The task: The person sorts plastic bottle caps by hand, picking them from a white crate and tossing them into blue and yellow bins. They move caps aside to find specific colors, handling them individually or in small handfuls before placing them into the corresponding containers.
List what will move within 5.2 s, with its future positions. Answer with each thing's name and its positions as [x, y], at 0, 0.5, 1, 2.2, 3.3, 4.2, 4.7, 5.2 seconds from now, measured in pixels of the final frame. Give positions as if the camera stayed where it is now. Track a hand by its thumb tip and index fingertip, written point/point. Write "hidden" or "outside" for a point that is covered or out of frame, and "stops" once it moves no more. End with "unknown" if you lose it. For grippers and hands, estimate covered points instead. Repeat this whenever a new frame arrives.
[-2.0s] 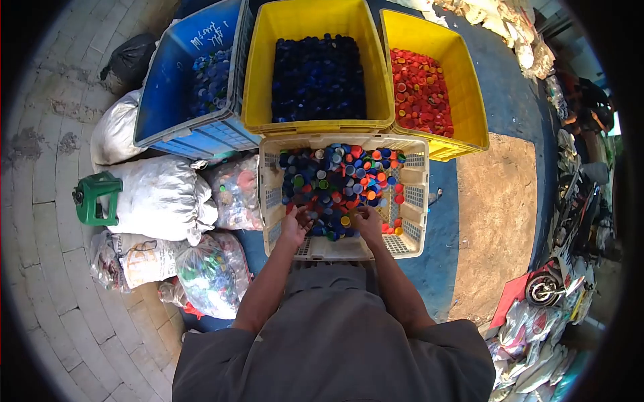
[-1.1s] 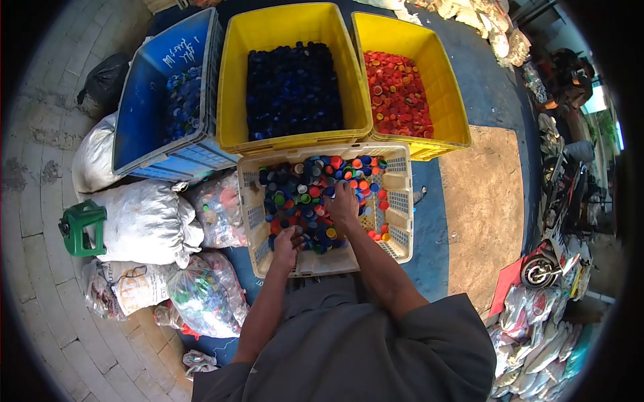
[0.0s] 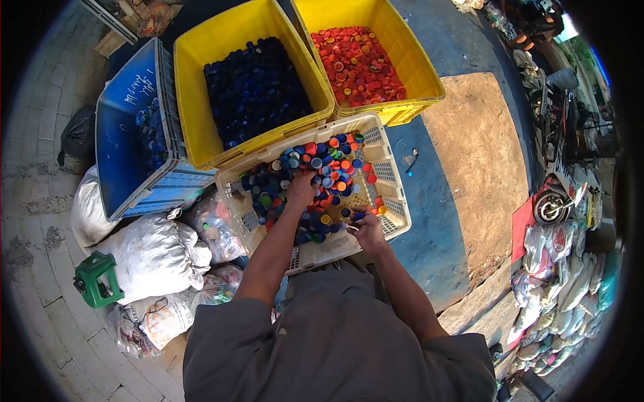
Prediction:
handful of dark blue bottle caps: [358, 218] [350, 221] [321, 192] [348, 214] [325, 206] hidden hidden hidden
handful of dark blue bottle caps: [313, 180] [295, 181] [284, 239] [303, 195] [290, 210] hidden hidden hidden
left hand: [317, 186]/[314, 173] [308, 178]/[303, 178] [279, 228]/[281, 226] [313, 194]/[308, 196] [278, 200]/[289, 196] [282, 224]/[290, 231] [289, 228]/[295, 230] [302, 215]/[300, 215]
right hand: [360, 222]/[355, 210] [353, 212]/[347, 213] [314, 193]/[318, 187] [353, 203]/[347, 199] [330, 193]/[321, 192] [348, 196]/[352, 186] [336, 185]/[339, 169] [340, 177]/[345, 169]

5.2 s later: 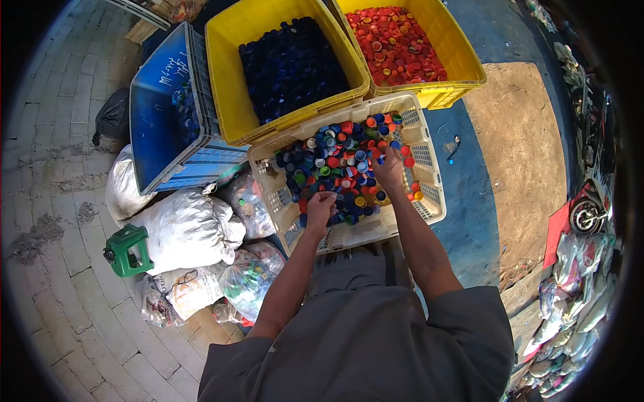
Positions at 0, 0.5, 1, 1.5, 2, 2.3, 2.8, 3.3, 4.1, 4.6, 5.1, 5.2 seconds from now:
handful of orange bottle caps: [379, 156] [388, 207] [390, 204] [381, 172] [383, 170] [402, 181] [408, 204] [405, 192] hidden hidden hidden hidden
handful of red and orange bottle caps: hidden hidden [330, 169] [326, 207] [330, 210] [345, 172] [379, 140] [374, 156] hidden hidden hidden hidden
left hand: [334, 194]/[332, 195] [340, 165]/[327, 158] [336, 169]/[328, 161] [331, 209]/[328, 202] [330, 195]/[333, 201] [358, 170]/[352, 172] [382, 152]/[386, 139] [382, 151]/[385, 152] [353, 107]/[363, 116] [312, 203]/[319, 207] [311, 211]/[317, 212] [311, 210]/[317, 211]
right hand: [376, 158]/[381, 149] [389, 203]/[388, 193] [388, 199]/[388, 190] [378, 181]/[388, 167] [380, 170]/[389, 166] [403, 185]/[399, 174] [412, 210]/[407, 194] [413, 196]/[407, 180] [427, 142]/[422, 130] [367, 174]/[375, 166] [358, 159]/[365, 148] [360, 158]/[365, 149]

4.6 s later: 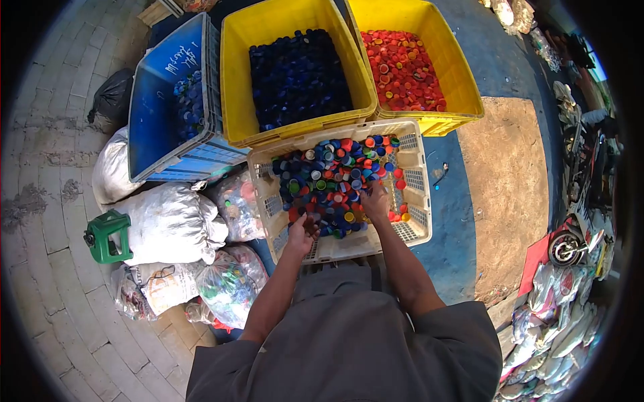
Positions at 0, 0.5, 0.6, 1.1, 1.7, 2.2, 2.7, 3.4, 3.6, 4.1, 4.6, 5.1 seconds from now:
handful of light blue bottle caps: hidden hidden hidden [387, 178] [382, 217] [383, 210] [380, 214] [350, 165] [349, 162] [373, 197] [372, 208] [372, 207]
handful of light blue bottle caps: hidden hidden hidden hidden hidden hidden [345, 184] [306, 234] [307, 231] [319, 178] [329, 156] [329, 154]
left hand: [304, 213]/[311, 218] [302, 221]/[308, 222] [303, 220]/[308, 222] [339, 204]/[333, 201] [355, 188]/[353, 181] [360, 195]/[354, 180] [349, 186]/[348, 181] [306, 216]/[305, 222] [311, 216]/[307, 222] [331, 179]/[325, 173] [336, 164]/[330, 150] [338, 158]/[327, 150]
right hand: [361, 192]/[369, 184] [354, 176]/[362, 167] [356, 175]/[362, 167] [382, 176]/[384, 172] [386, 219]/[382, 209] [387, 206]/[380, 198] [383, 206]/[379, 203] [343, 169]/[351, 155] [342, 165]/[350, 153] [373, 199]/[369, 188] [373, 211]/[368, 199] [373, 210]/[368, 198]

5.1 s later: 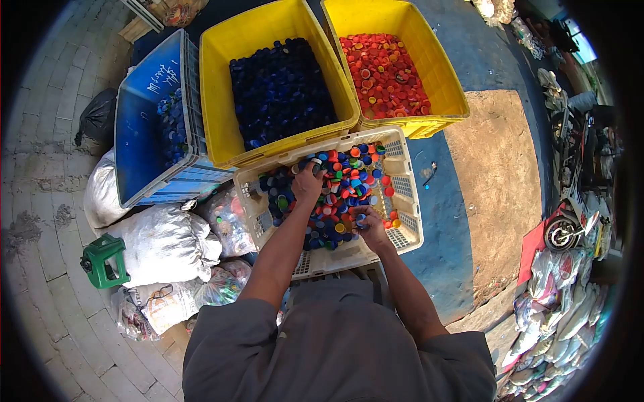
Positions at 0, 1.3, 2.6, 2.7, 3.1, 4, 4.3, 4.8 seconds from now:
handful of light blue bottle caps: [361, 219] [269, 191] hidden hidden hidden hidden hidden hidden
handful of light blue bottle caps: [315, 168] [228, 206] hidden hidden hidden hidden hidden hidden
handful of dark blue caps with a large blue lid: hidden hidden hidden hidden [297, 206] [347, 235] [352, 240] [349, 228]
handful of dark blue bottle caps: hidden hidden hidden hidden hidden hidden [297, 180] [282, 222]
left hand: [324, 172]/[313, 164] [217, 201]/[224, 192] [275, 249]/[281, 248] [275, 258]/[281, 257] [278, 250]/[283, 248] [305, 189]/[295, 177] [310, 186]/[303, 177] [275, 213]/[280, 213]
right hand: [362, 222]/[356, 210] [269, 186]/[264, 182] [294, 203]/[281, 191] [293, 202]/[279, 191] [296, 214]/[297, 196] [359, 240]/[345, 222] [363, 241]/[352, 227] [347, 209]/[346, 217]

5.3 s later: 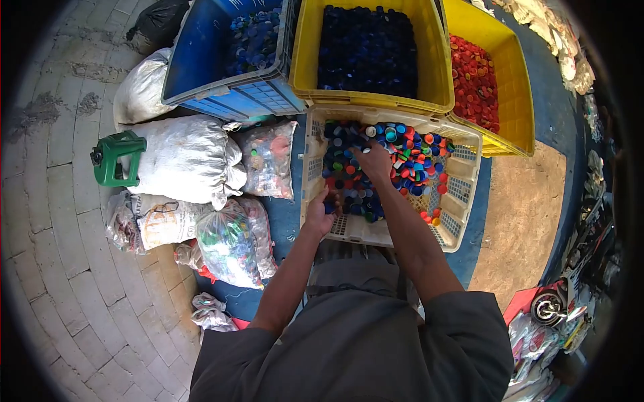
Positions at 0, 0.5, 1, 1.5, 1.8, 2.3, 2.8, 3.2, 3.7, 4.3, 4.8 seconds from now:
handful of dark blue caps with a large blue lid: [364, 150] [354, 139] [395, 204] [400, 227] [399, 218] [418, 93] hidden hidden hidden hidden hidden
handful of dark blue bottle caps: [329, 205] [320, 216] [339, 172] [357, 139] [359, 139] [375, 74] hidden hidden hidden hidden hidden
handful of red bottle caps: hidden hidden hidden hidden hidden hidden hidden [391, 194] [411, 207] [409, 226] [408, 211]
handful of red bottle caps: hidden hidden hidden hidden hidden hidden hidden hidden hidden [372, 177] [360, 186]
left hand: [325, 189]/[332, 192] [316, 201]/[323, 202] [350, 165]/[347, 165] [365, 146]/[356, 137] [369, 144]/[360, 138] [354, 62]/[377, 70] [330, 183]/[335, 185] [329, 193]/[332, 197] [368, 195]/[364, 187] [375, 179]/[376, 172] [362, 184]/[364, 180]
right hand: [353, 151]/[366, 147] [343, 143]/[356, 136] [406, 194]/[395, 185] [412, 220]/[402, 212] [415, 211]/[405, 200] [453, 129]/[440, 108] [399, 203]/[402, 198] [384, 197]/[392, 195] [406, 205]/[409, 205] [414, 224]/[414, 219] [411, 204]/[409, 199]

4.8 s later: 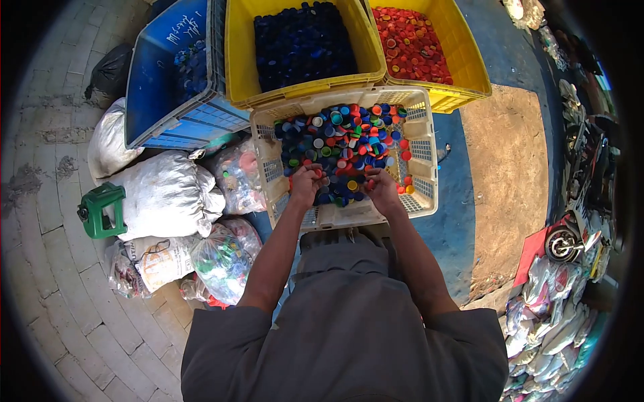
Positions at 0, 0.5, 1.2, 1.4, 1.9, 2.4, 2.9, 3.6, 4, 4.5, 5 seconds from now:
handful of red bottle caps: [370, 184] [352, 152] [377, 174] [375, 178] [381, 194] [382, 186] [366, 126] [358, 123] [360, 147] [423, 98] hidden
handful of red bottle caps: [317, 174] [306, 211] [317, 186] [315, 161] [328, 142] [315, 145] [296, 192] [296, 192] [308, 176] [394, 83] hidden
left hand: [317, 171]/[319, 167] [305, 196]/[304, 201] [318, 170]/[317, 180] [325, 158]/[320, 160] [334, 141]/[323, 140] [321, 141]/[320, 143] [295, 179]/[298, 179] [293, 177]/[294, 178] [300, 165]/[309, 162] [366, 57]/[399, 69] [299, 153]/[311, 153]
right hand: [371, 176]/[368, 172] [351, 159]/[350, 148] [381, 164]/[371, 164] [388, 173]/[373, 167] [386, 189]/[376, 182] [382, 173]/[377, 173] [360, 129]/[364, 118] [349, 128]/[357, 120] [363, 151]/[353, 140] [449, 104]/[438, 88] [405, 164]/[405, 153]

